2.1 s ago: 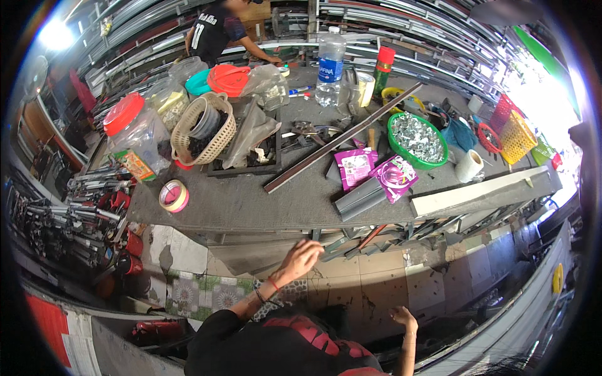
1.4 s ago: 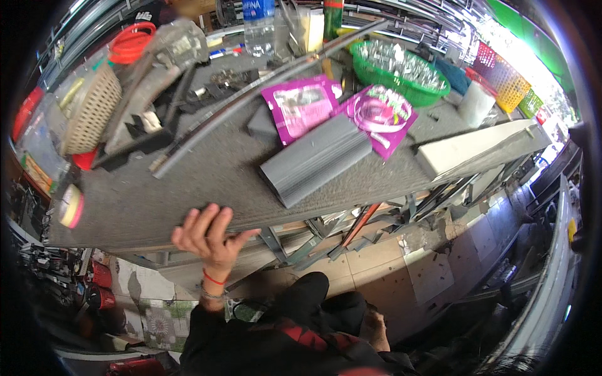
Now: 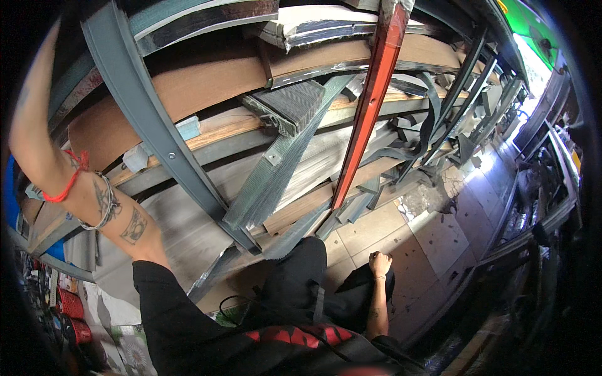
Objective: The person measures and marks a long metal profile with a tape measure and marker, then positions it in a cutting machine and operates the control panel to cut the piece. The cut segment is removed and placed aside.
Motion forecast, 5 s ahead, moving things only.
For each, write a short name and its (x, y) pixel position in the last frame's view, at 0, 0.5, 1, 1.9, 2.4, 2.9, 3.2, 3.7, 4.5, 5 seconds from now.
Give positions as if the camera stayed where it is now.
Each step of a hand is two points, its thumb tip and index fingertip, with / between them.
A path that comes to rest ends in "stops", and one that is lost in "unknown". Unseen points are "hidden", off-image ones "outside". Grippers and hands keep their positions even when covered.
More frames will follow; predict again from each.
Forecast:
right hand: (371, 254)/(375, 257) (371, 254)/(375, 257) (370, 254)/(375, 257) (373, 256)/(376, 259) (373, 257)/(376, 259) (373, 256)/(376, 260) (373, 257)/(376, 261) (373, 257)/(374, 260) (329, 320)/(329, 320) outside

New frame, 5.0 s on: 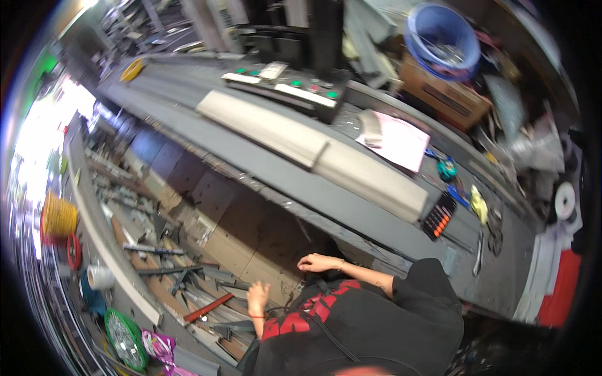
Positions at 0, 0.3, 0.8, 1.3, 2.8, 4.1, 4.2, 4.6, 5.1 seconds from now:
black smartphone: (439, 216) (439, 216) (440, 207) (450, 211) (254, 288) hidden hidden hidden hidden
left hand: (269, 285)/(261, 281) (273, 229)/(266, 221) (290, 217)/(279, 218) (250, 228)/(244, 221) (227, 315)/(236, 290) (333, 291)/(331, 289) (336, 286)/(334, 283) (326, 280)/(324, 274) (289, 270)/(286, 268)
right hand: (301, 267)/(298, 266) (360, 241)/(351, 241) (424, 216)/(456, 208) (441, 214)/(467, 200) (244, 268)/(259, 286) (187, 259)/(184, 255) (172, 257)/(169, 253) (242, 265)/(239, 265) (279, 258)/(271, 258)

